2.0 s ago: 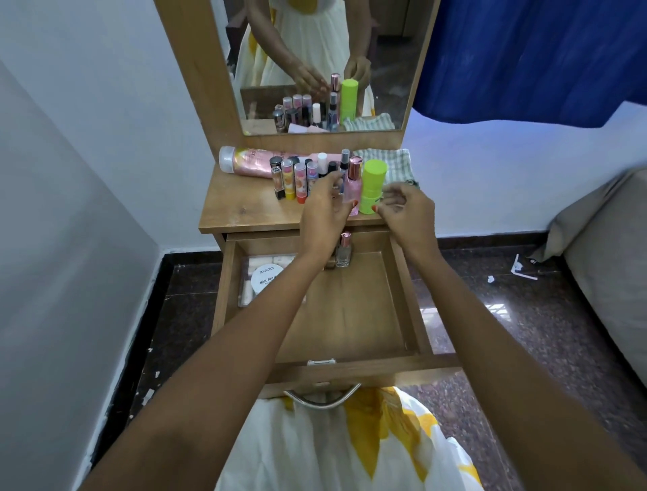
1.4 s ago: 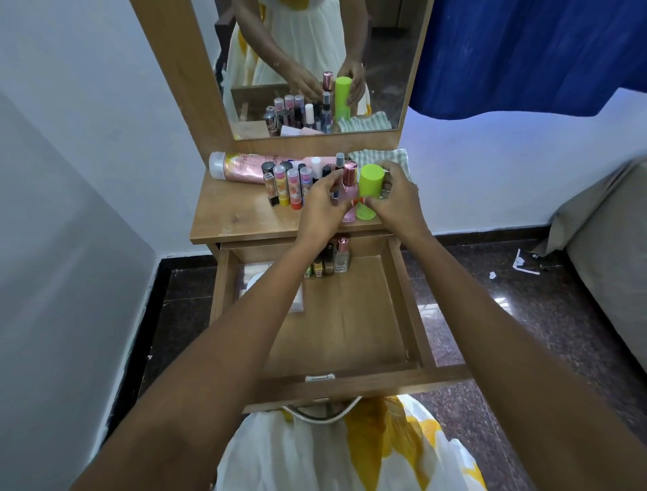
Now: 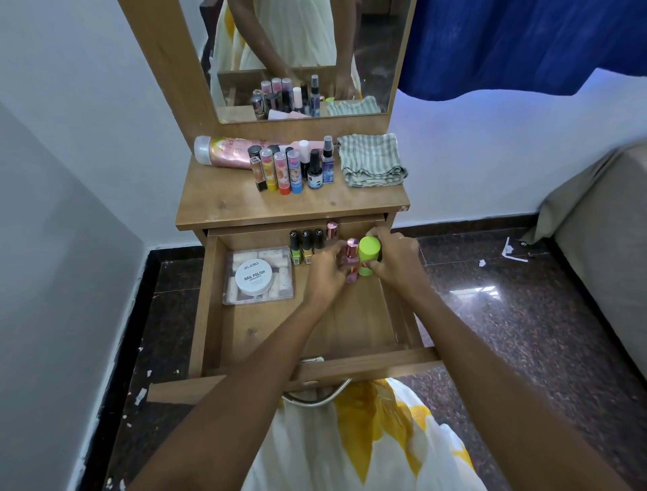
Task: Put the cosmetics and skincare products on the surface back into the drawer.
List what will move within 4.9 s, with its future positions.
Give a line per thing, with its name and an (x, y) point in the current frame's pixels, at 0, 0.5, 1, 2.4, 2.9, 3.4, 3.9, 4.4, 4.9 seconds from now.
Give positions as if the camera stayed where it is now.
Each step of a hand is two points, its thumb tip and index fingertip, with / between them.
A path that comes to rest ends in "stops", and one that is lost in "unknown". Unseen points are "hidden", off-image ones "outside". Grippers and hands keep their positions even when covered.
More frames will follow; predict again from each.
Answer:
pink perfume bottle with metallic cap: (351, 261) (352, 260) (350, 249) (343, 238) stops
lime green bottle: (368, 254) (369, 251) (365, 243) (362, 240) stops
pink lip balm with red base: (282, 173) (282, 173) (282, 173) (282, 173) (282, 173) (282, 173) (282, 173) (282, 176) (294, 185)
lip balm with blue base: (295, 172) (295, 172) (295, 172) (295, 172) (295, 172) (295, 172) (295, 172) (291, 173) (303, 185)
left hand: (345, 269)/(347, 243) (346, 266)/(350, 252) (335, 263)/(342, 263) (331, 232)/(336, 230) (266, 174)/(269, 170) (244, 172)/(254, 146) (252, 167)/(256, 145) (273, 166)/(272, 151) (296, 178)/(289, 163)
right hand: (366, 262)/(369, 235) (371, 262)/(370, 231) (373, 251)/(371, 221) (356, 235)/(358, 224) (306, 181)/(304, 170) (266, 154)/(259, 135) (274, 157)/(275, 140) (300, 156)/(287, 153) (312, 161)/(301, 161)

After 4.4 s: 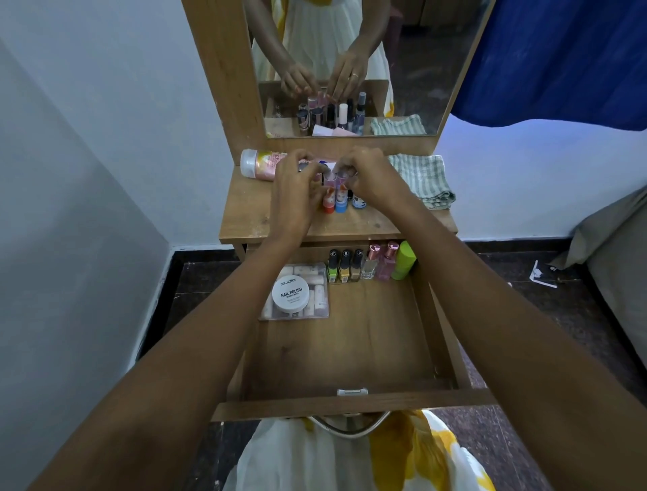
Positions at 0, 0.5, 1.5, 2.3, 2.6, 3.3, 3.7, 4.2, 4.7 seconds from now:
pink lip balm with red base: (329, 195) (343, 207) (397, 277) (401, 277) (402, 277) (402, 284) stops
lip balm with blue base: (341, 194) (355, 208) (418, 279) (418, 277) (419, 276) hidden hidden hidden (416, 283)
lip balm with yellow base: (317, 187) (317, 187) (317, 187) (317, 187) (317, 187) (317, 187) (317, 187) (317, 193) (344, 207)
lip balm with dark brown base: (305, 190) (305, 190) (305, 190) (305, 190) (305, 190) (305, 190) (305, 189) (306, 192) (331, 206)
left hand: (323, 186)/(322, 170) (347, 200)/(341, 184) (391, 277)/(400, 268) (400, 276)/(405, 267) (397, 279)/(404, 264) (323, 202)/(327, 196) (301, 186)/(301, 166) (303, 186)/(300, 175) (329, 201)/(329, 185)
right hand: (349, 176)/(336, 173) (364, 183)/(351, 182) (425, 276)/(417, 263) (421, 274)/(418, 266) (421, 277)/(418, 264) (353, 211)/(349, 201) (325, 179)/(316, 161) (320, 180)/(315, 177) (350, 192)/(344, 186)

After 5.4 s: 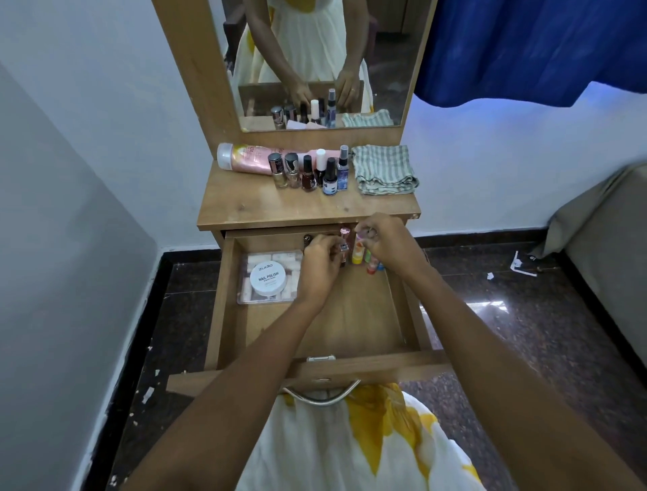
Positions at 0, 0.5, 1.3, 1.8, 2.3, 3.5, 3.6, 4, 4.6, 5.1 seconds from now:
lip balm with dark brown base: (343, 253) (352, 262) stops
small blue spray bottle: (343, 169) (343, 169) (343, 169) (343, 169) (343, 169) (347, 185) (349, 192) (341, 241) (345, 259) (347, 260)
black nail polish with white label: (330, 177) (330, 177) (330, 177) (330, 177) (330, 177) (335, 183) (336, 189) (328, 239) (332, 262) (336, 264)
left hand: (335, 255)/(341, 242) (342, 265)/(351, 253) (350, 265)/(354, 252) (340, 257)/(350, 242) (325, 185)/(327, 169) (332, 172)/(335, 158) (333, 176)/(335, 162) (325, 225)/(328, 213) (324, 256)/(328, 245) (328, 262)/(336, 250)
right hand: (364, 238)/(358, 232) (368, 250)/(362, 243) (367, 254)/(365, 246) (368, 245)/(365, 235) (355, 183)/(353, 172) (356, 173)/(346, 163) (359, 178)/(348, 168) (351, 219)/(339, 209) (354, 248)/(341, 241) (355, 250)/(344, 242)

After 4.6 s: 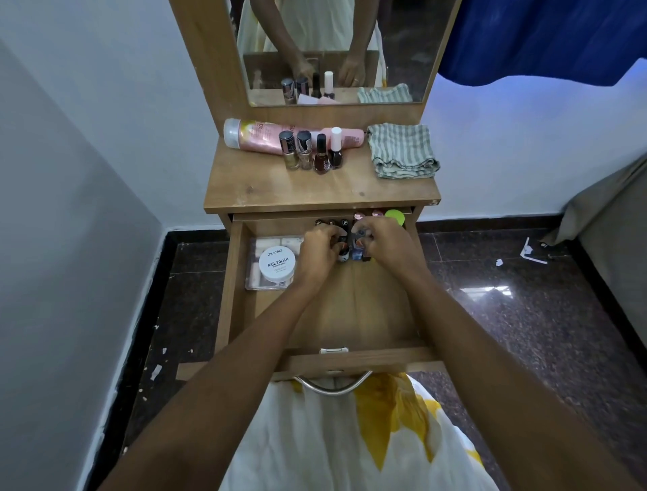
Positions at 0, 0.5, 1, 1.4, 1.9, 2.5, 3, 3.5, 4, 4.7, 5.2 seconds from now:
dark nail polish with white cap: (336, 148) (336, 148) (336, 148) (336, 148) (335, 150) (341, 157) (342, 203) (338, 247) (337, 253) stops
dark red nail polish with black cap: (321, 155) (321, 155) (321, 155) (321, 155) (324, 152) (328, 159) (324, 206) (323, 250) stops
left hand: (337, 243)/(341, 231) (340, 249)/(348, 236) (343, 248)/(348, 233) (339, 193)/(339, 183) (318, 136)/(324, 117) (324, 145)/(331, 137) (321, 190)/(327, 177) (313, 243)/(325, 232) (317, 249)/(324, 240) (313, 253)/(321, 238) (308, 216)/(315, 204)
right hand: (368, 234)/(354, 227) (369, 237)/(357, 228) (367, 236)/(358, 222) (357, 189)/(356, 180) (346, 140)/(333, 122) (352, 145)/(340, 140) (351, 191)/(339, 180) (350, 238)/(334, 231) (346, 249)/(334, 240) (341, 244)/(329, 232) (337, 221)/(331, 213)

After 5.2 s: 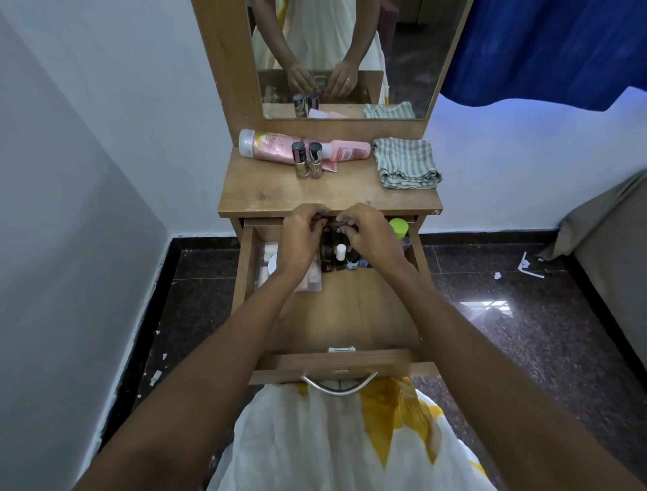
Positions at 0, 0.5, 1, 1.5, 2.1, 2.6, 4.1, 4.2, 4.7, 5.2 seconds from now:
glitter nail polish with silver cap: (300, 159) (301, 160) (303, 160) (311, 171) (334, 230) (331, 267) stops
glitter nail polish with silver cap: (315, 160) (315, 158) (316, 158) (324, 172) (350, 232) (347, 267) (343, 270) stops
left hand: (317, 221)/(324, 210) (293, 161)/(301, 139) (300, 156)/(306, 139) (312, 168)/(313, 155) (336, 232)/(338, 215) (330, 272)/(333, 255) (324, 264)/(327, 246) (322, 253)/(326, 236) (292, 177)/(291, 163) (269, 151)/(254, 131)
right hand: (345, 227)/(339, 219) (324, 159)/(319, 137) (320, 159)/(311, 145) (329, 170)/(322, 158) (350, 232)/(349, 214) (351, 271)/(346, 250) (350, 266)/(347, 250) (352, 257)/(348, 249) (352, 182)/(350, 172) (348, 182)/(339, 158)

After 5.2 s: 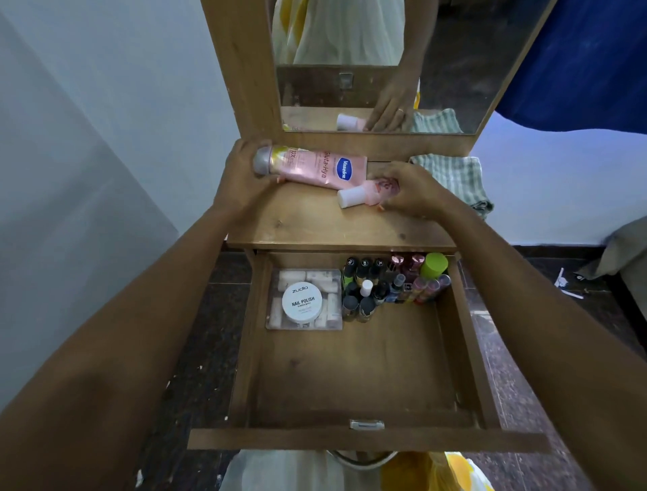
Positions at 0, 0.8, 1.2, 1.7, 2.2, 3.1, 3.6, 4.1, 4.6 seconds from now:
pink Vaseline lotion tube: (311, 167) (310, 167) (326, 229) (379, 344) (388, 374) (390, 376) stops
small pink bottle with white cap: (370, 192) (368, 179) (403, 221) (407, 302) (408, 322) (395, 334) (393, 336) (402, 338) (408, 339)
left hand: (288, 171)/(271, 145) (275, 193)/(257, 158) (280, 262)/(267, 213) (322, 363)/(327, 324) (338, 387)/(336, 355) (343, 391)/(353, 359) (344, 389)/(357, 354) (344, 389)/(357, 356) (350, 383)/(353, 349)
right hand: (379, 209)/(368, 178) (371, 204)/(371, 163) (406, 247)/(405, 199) (412, 324)/(409, 278) (412, 345)/(410, 300) (401, 352)/(395, 318) (410, 342)/(392, 316) (419, 340)/(401, 318) (423, 322)/(415, 317)

